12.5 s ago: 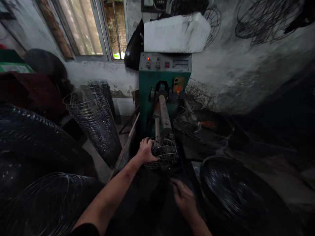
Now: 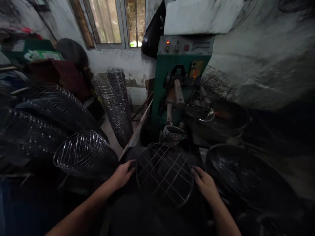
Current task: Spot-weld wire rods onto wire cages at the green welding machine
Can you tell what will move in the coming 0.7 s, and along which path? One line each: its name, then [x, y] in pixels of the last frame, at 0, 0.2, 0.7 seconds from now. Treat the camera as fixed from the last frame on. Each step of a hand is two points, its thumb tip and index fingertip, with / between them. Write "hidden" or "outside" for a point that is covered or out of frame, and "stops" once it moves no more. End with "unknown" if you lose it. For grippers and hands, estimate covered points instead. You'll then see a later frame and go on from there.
left hand: [134, 168]/[137, 162] [139, 169]/[140, 160] [141, 163]/[140, 157]

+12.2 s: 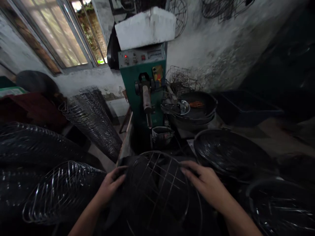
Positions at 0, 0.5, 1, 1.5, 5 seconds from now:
round wire grid frame: [158, 190] [160, 189] [160, 188] [161, 186] [148, 167]
right hand: [182, 166]/[175, 161] [179, 165]/[174, 162] [179, 166]/[174, 161] [178, 168]/[172, 157] [280, 224]/[282, 222]

